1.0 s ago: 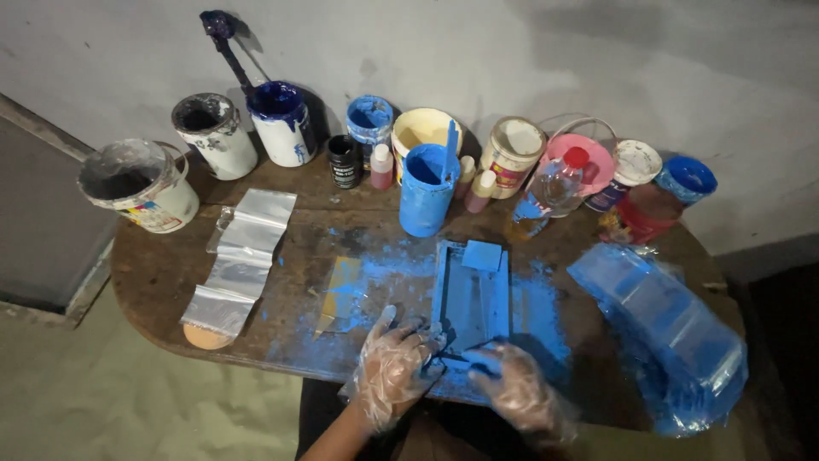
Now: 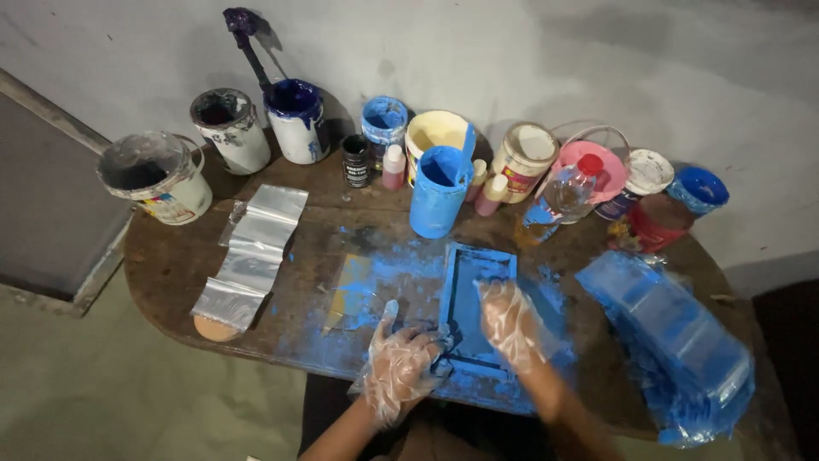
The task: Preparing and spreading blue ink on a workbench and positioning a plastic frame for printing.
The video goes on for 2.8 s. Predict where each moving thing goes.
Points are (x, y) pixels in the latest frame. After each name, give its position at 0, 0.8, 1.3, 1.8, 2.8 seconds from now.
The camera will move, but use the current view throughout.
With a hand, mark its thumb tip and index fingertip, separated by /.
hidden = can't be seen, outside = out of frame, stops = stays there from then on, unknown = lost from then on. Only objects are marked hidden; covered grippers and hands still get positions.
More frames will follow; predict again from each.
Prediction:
small blue ink-covered squeegee: (491, 284) (501, 265) (495, 292) (489, 336) (494, 262)
left hand: (390, 308)/(413, 335) (409, 326)/(432, 326) (382, 328)/(422, 326) (426, 359)/(441, 339) (444, 371)/(442, 342)
right hand: (506, 288)/(493, 284) (496, 273)/(493, 269) (504, 298)/(488, 294) (505, 341)/(490, 338) (503, 257)/(512, 244)

